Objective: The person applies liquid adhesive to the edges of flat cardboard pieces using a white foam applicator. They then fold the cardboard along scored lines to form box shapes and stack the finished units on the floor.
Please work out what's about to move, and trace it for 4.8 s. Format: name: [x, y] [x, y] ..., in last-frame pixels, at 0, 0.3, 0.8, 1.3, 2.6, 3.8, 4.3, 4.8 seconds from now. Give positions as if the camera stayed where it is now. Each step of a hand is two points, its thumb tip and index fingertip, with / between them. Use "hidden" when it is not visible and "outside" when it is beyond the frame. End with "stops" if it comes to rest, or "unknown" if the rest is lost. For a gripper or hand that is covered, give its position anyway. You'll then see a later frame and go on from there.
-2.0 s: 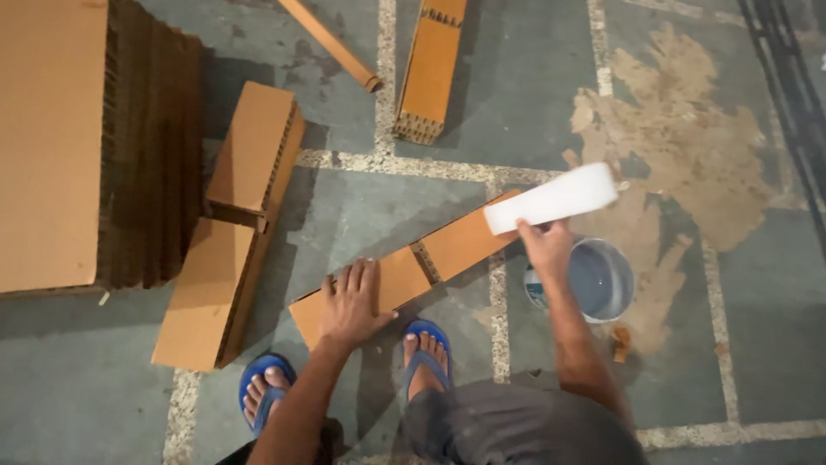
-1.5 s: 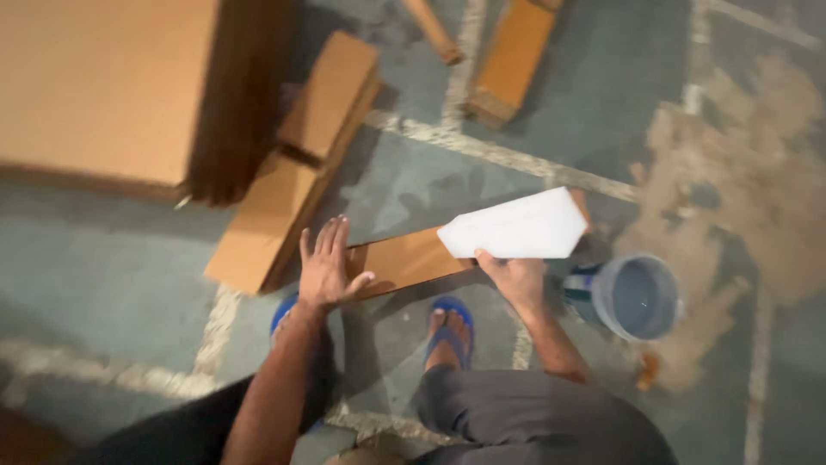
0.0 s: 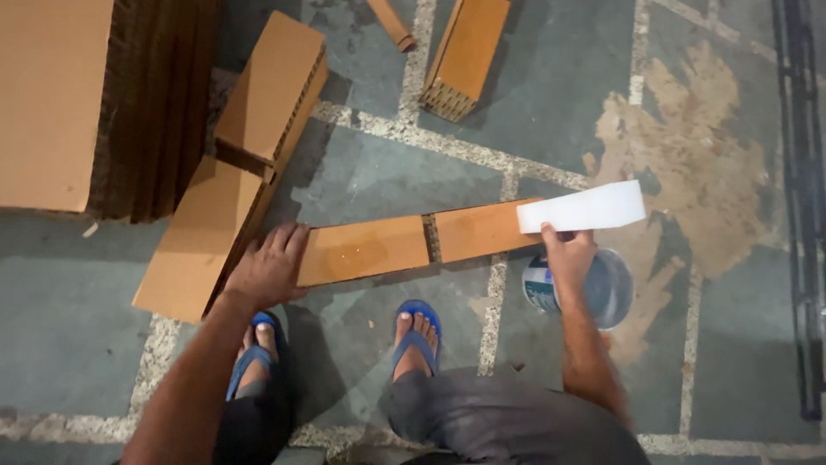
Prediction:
white foam applicator block: [582, 209] [547, 194] [493, 217] [561, 235] [500, 260] [525, 258] [572, 234] [516, 208]
long notched cardboard block: [430, 239] [430, 238] [431, 240] [428, 239] [430, 240] [406, 241] [396, 246] [398, 246]
left hand: [303, 294]/[304, 226] [302, 294]/[303, 227] [304, 292]/[304, 226] [333, 289]/[310, 210] [420, 253]/[413, 210] [391, 249]/[391, 217] [381, 251]/[381, 227] [380, 259]/[382, 225]
right hand: [546, 225]/[564, 215] [513, 215]/[522, 207] [470, 237]/[475, 216] [523, 250]/[531, 229] [486, 287]/[491, 247] [498, 271]/[499, 248] [535, 243]/[556, 235] [488, 229]/[492, 208]

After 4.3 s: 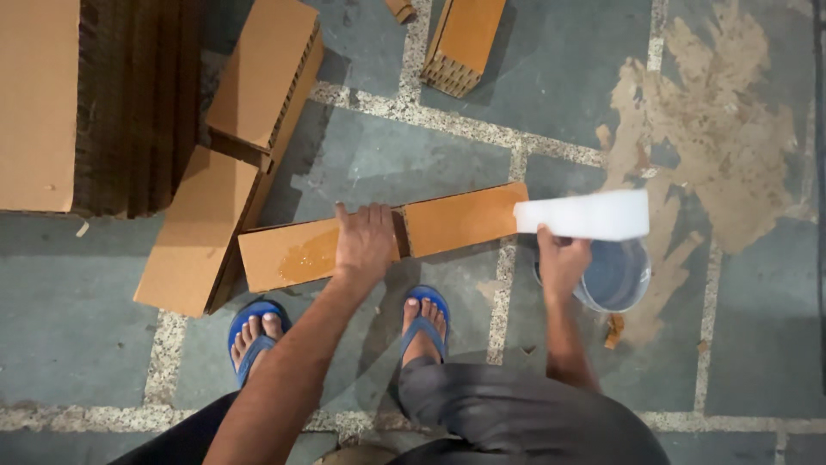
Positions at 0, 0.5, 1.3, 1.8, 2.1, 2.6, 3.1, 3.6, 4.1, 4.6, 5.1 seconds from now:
white foam applicator block: [583, 216] [523, 189] [542, 261] [560, 260] [605, 236] [603, 241] [594, 195] [585, 185] [576, 192] [588, 192] [587, 174]
right hand: [544, 225]/[566, 216] [494, 211]/[498, 190] [525, 271]/[542, 236] [527, 268]/[536, 245] [563, 248]/[572, 231] [556, 255]/[571, 235] [554, 211]/[573, 202] [548, 202]/[567, 197] [543, 211]/[567, 201] [548, 210]/[571, 202] [554, 200]/[577, 190]

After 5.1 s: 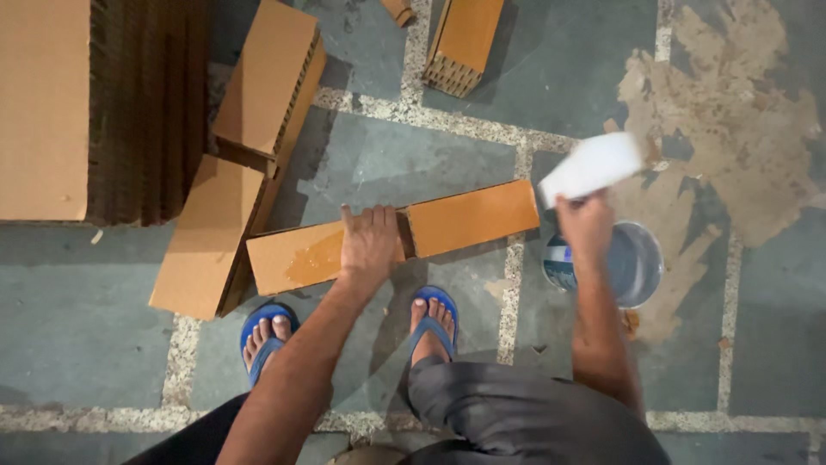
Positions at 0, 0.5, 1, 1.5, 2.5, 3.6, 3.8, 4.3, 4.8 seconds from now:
white foam applicator block: [591, 168] [567, 181] [509, 179] [463, 183] [495, 261] [652, 250] [717, 283] [666, 263] [519, 183]
long notched cardboard block: [404, 234] [404, 234] [406, 234] [405, 234] [404, 233] [483, 195] stops
left hand: [386, 239]/[387, 209] [387, 242]/[385, 206] [388, 248]/[388, 207] [389, 248]/[387, 213] [388, 241]/[386, 210] [365, 259]/[346, 197] [371, 277]/[335, 220] [379, 284]/[337, 223] [399, 289]/[355, 233]
right hand: [558, 196]/[581, 184] [530, 208]/[545, 194] [476, 210]/[484, 192] [445, 216]/[455, 195] [465, 275]/[469, 255] [611, 268]/[638, 258] [682, 279]/[673, 274] [657, 266]/[630, 259] [483, 210]/[494, 195]

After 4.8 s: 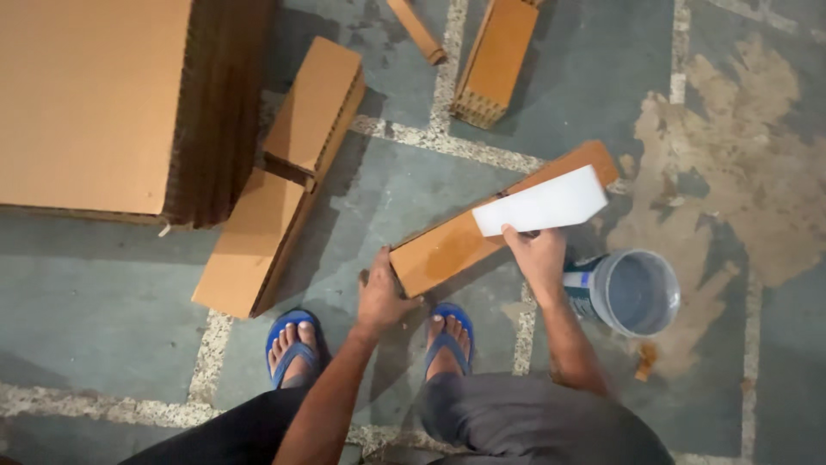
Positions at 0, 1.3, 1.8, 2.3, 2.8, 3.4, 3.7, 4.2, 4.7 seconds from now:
white foam applicator block: [542, 204] [554, 195] [481, 203] [499, 191] [509, 203] [460, 211] [404, 232] [492, 223] [451, 212]
left hand: [421, 301]/[383, 246] [405, 281]/[417, 208] [426, 270]/[406, 197] [409, 285]/[380, 213] [402, 282]/[385, 211] [401, 280]/[386, 216] [403, 278]/[402, 227] [402, 261]/[388, 205] [399, 266]/[388, 207]
right hand: [507, 228]/[517, 215] [517, 220]/[542, 206] [450, 229]/[466, 208] [468, 216]/[479, 205] [469, 225]/[478, 210] [425, 231]/[429, 215] [385, 247]/[392, 228] [460, 242]/[471, 218] [424, 231]/[426, 215]

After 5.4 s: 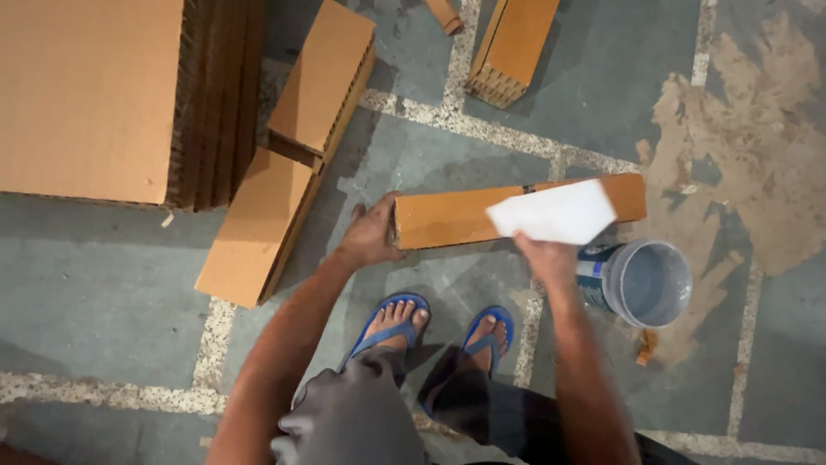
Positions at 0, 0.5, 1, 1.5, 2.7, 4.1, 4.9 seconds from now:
white foam applicator block: [552, 213] [574, 238] [558, 179] [544, 206] [573, 252] [419, 215] [424, 201]
right hand: [514, 230]/[527, 209] [531, 244]/[548, 234] [523, 199]/[535, 180] [507, 220]/[515, 198] [536, 252]/[547, 237] [402, 241]/[400, 215] [406, 237]/[413, 216]

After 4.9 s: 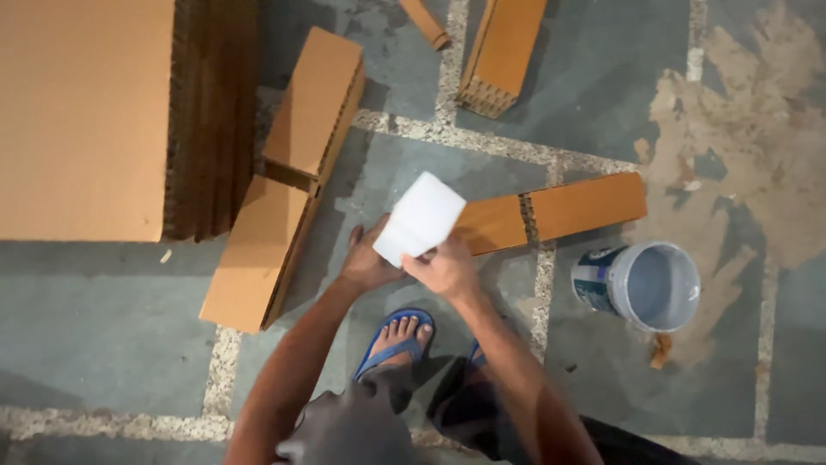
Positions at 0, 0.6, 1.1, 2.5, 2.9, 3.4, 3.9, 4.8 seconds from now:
white foam applicator block: [419, 220] [565, 265] [548, 163] [654, 267] [637, 249] [749, 312] [721, 293] [693, 296]
long notched cardboard block: [528, 218] [526, 220] [524, 220] [612, 14] stops
long notched cardboard block: [289, 177] [289, 177] [289, 177] [289, 177] [286, 179] [377, 269] [468, 231] [468, 229]
left hand: [411, 272]/[406, 221] [407, 273]/[397, 218] [407, 274]/[394, 217] [456, 234]/[442, 182] [316, 209]/[243, 170] [364, 299]/[349, 239] [448, 263]/[454, 203] [450, 259]/[455, 199]
right hand: [404, 256]/[409, 235] [531, 282]/[538, 259] [513, 193]/[532, 187] [597, 259]/[632, 245] [582, 249]/[614, 234] [723, 304]/[706, 279] [679, 292]/[697, 295] [690, 294]/[659, 288]

